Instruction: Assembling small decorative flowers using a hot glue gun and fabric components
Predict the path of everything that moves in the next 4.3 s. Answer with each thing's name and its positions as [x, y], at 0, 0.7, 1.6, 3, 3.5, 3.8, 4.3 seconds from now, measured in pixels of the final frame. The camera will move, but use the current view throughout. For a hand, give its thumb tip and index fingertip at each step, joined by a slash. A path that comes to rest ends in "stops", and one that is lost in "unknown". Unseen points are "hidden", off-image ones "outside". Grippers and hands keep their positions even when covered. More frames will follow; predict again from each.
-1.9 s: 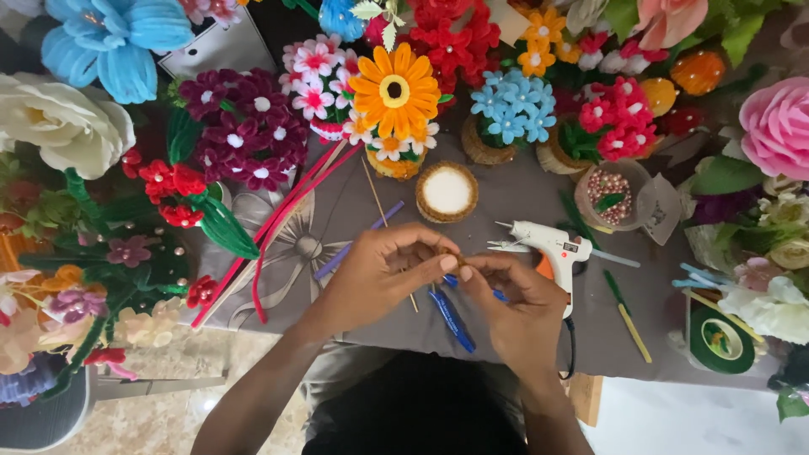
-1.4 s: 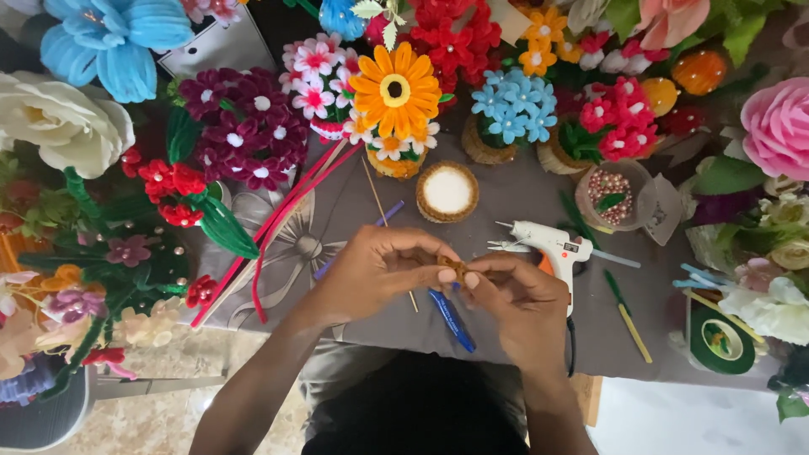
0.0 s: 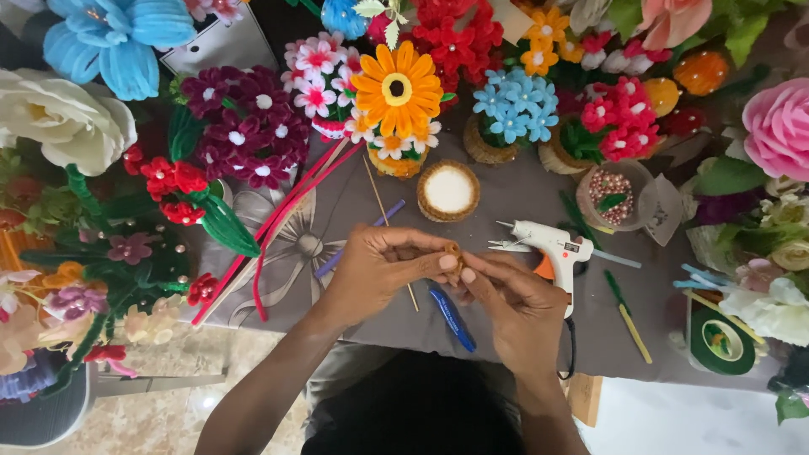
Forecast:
brown twisted pipe cleaner piece: [453, 257] [390, 276] [386, 275] [469, 264] [458, 258] [459, 260] [466, 261]
brown twisted pipe cleaner piece: hidden [408, 261] [416, 256] [504, 243] [489, 256] [482, 247] [481, 256]
left hand: [453, 262]/[460, 248] [382, 268]/[381, 256] [378, 272]/[381, 260] [465, 261]/[463, 241] [458, 257]/[456, 240] [454, 257]/[454, 242] [467, 260]/[467, 237]
right hand: [467, 276]/[468, 255] [422, 269]/[424, 255] [411, 258]/[408, 240] [501, 255]/[514, 235] [493, 260]/[496, 242] [482, 252]/[484, 236] [481, 255]/[485, 238]

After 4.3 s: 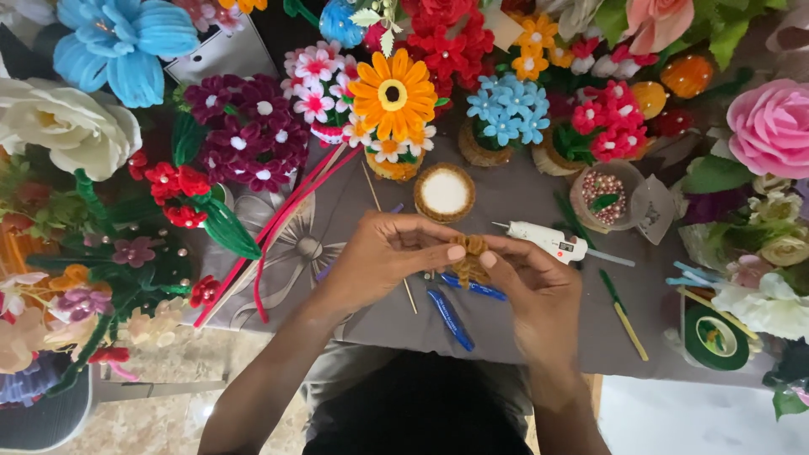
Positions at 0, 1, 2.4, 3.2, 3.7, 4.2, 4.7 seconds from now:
brown twisted pipe cleaner piece: [461, 259] [470, 261] [474, 280] stops
brown twisted pipe cleaner piece: [477, 255] [485, 260] [486, 283] stops
left hand: [463, 258]/[463, 236] [473, 256]/[471, 227] [469, 276]/[470, 255] [469, 289]/[471, 253] [462, 302]/[468, 258] [460, 294]/[470, 251] [460, 292]/[470, 253]
right hand: [476, 254]/[481, 237] [488, 255]/[494, 236] [491, 295]/[485, 250] [494, 289]/[485, 253] [503, 291]/[493, 255] stops

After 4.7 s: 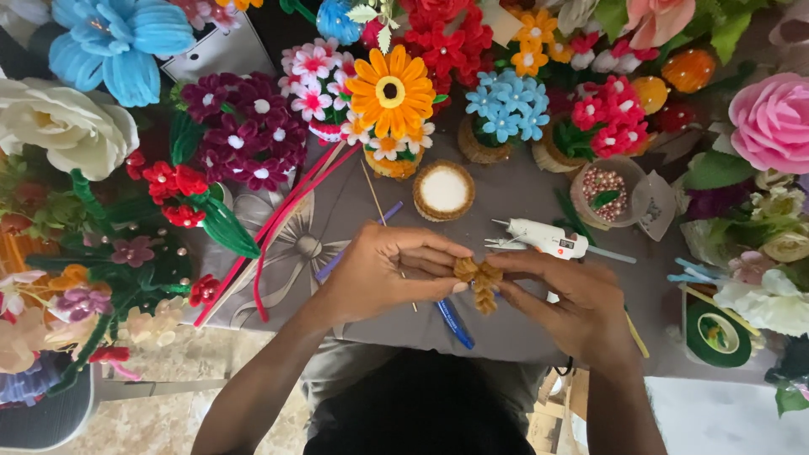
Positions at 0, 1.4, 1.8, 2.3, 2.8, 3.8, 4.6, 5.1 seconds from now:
brown twisted pipe cleaner piece: [470, 274] [473, 275] [475, 276] [476, 276] [475, 276] [464, 268] [429, 270] [446, 273]
brown twisted pipe cleaner piece: [487, 284] [488, 289] [488, 290] [487, 290] [487, 291] [483, 271] [474, 269] [464, 276]
left hand: [459, 290]/[468, 251] [458, 278]/[469, 259] [456, 273]/[467, 261] [458, 271]/[470, 261] [457, 269]/[470, 264] [451, 272]/[463, 246] [419, 270]/[431, 255] [455, 270]/[464, 242]
right hand: [503, 287]/[491, 256] [506, 286]/[494, 262] [503, 280]/[491, 263] [501, 280]/[491, 267] [500, 280]/[490, 268] [497, 274]/[490, 242] [486, 278]/[478, 248] [465, 278]/[457, 260]

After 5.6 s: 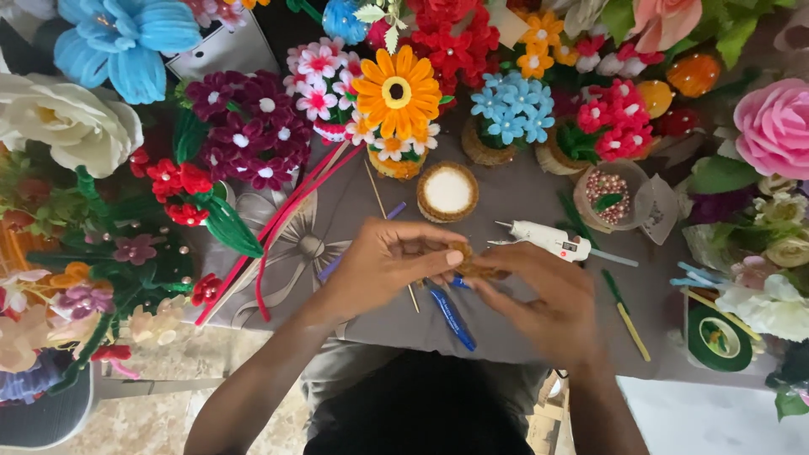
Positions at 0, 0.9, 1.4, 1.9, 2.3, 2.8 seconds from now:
brown twisted pipe cleaner piece: [459, 255] [439, 269] [427, 276] [447, 262] [444, 278] [438, 274]
brown twisted pipe cleaner piece: [478, 269] [472, 267] [470, 266] [464, 267] [462, 273] [459, 279]
left hand: [459, 262]/[465, 242] [462, 262]/[468, 253] [452, 259]/[459, 248] [458, 282]/[462, 260] [458, 305]/[465, 280] [451, 295]/[457, 276]
right hand: [469, 284]/[471, 258] [478, 271]/[473, 259] [478, 274]/[474, 252] [479, 277]/[469, 266] [477, 288]/[461, 288] [478, 284]/[465, 270]

